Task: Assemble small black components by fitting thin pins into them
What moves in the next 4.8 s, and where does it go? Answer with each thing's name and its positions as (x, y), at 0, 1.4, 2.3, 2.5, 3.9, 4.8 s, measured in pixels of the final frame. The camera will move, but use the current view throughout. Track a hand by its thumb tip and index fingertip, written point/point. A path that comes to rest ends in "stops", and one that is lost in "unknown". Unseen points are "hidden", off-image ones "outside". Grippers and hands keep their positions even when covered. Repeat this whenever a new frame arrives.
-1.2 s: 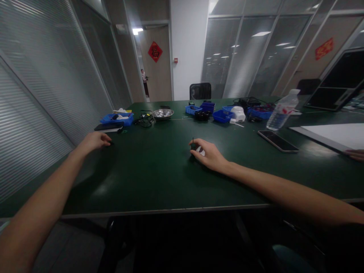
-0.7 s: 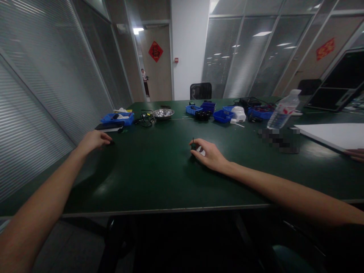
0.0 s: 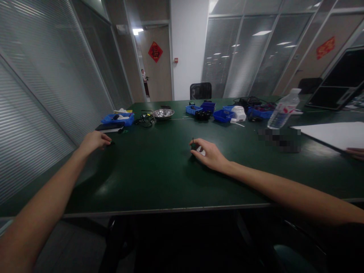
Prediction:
small dark-handled screwdriver: (193, 146) (193, 146) (193, 150) (193, 150) (194, 153) (192, 154)
small black block component: (110, 143) (110, 141) (111, 143) (114, 141) (174, 155) (174, 155)
left hand: (110, 145)/(110, 141) (110, 144)/(110, 143) (110, 146)/(110, 143) (115, 146)/(116, 143) (179, 158)/(180, 156) (179, 158)/(180, 156)
right hand: (193, 152)/(190, 145) (193, 152)/(190, 146) (192, 154)/(189, 149) (192, 155)/(188, 149) (197, 155)/(193, 153) (195, 157)/(190, 153)

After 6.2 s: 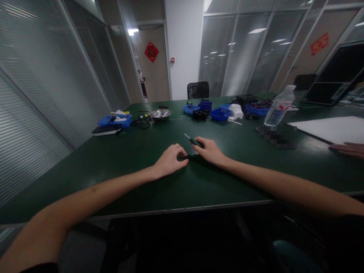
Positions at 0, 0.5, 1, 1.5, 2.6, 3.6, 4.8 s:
small black block component: (184, 158) (169, 148) (131, 142) (108, 141) stops
left hand: (189, 161)/(186, 158) (172, 151)/(174, 148) (134, 143)/(135, 141) (149, 147)/(157, 147) (107, 137)/(105, 136) (105, 139)/(103, 138) (110, 140)/(106, 142)

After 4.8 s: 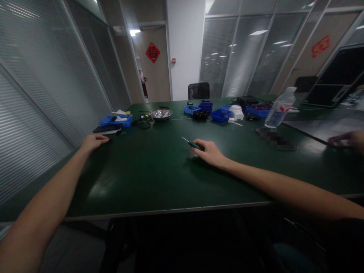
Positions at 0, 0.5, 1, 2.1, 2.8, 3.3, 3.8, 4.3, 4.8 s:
small dark-handled screwdriver: (192, 144) (192, 144) (193, 144) (195, 152) (196, 156) (196, 157) (195, 157) (193, 159) (194, 153)
small black block component: (106, 140) hidden hidden (179, 156) (179, 157) (179, 157) (179, 158) stops
right hand: (194, 149)/(191, 148) (194, 149)/(191, 149) (194, 149)/(191, 149) (193, 155)/(195, 155) (198, 160)/(192, 155) (198, 162)/(191, 157) (196, 162)/(191, 158) (193, 164)/(188, 160) (193, 157)/(191, 153)

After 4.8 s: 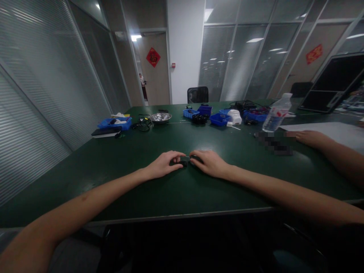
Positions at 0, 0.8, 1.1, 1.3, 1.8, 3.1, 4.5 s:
small black block component: (180, 163) (174, 154) (122, 144) (108, 145) (106, 146) (105, 145) hidden
left hand: (183, 167)/(186, 158) (175, 157)/(178, 154) (127, 147)/(128, 144) (108, 148)/(111, 143) (104, 148)/(109, 144) (107, 145)/(106, 143) unknown

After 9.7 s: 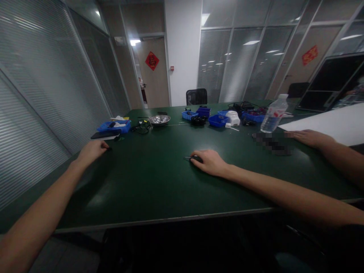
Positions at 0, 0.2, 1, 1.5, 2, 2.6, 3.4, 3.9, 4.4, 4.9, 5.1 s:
small black block component: (107, 149) (110, 148) (121, 148) (155, 151) (176, 159) (176, 160) (178, 163) stops

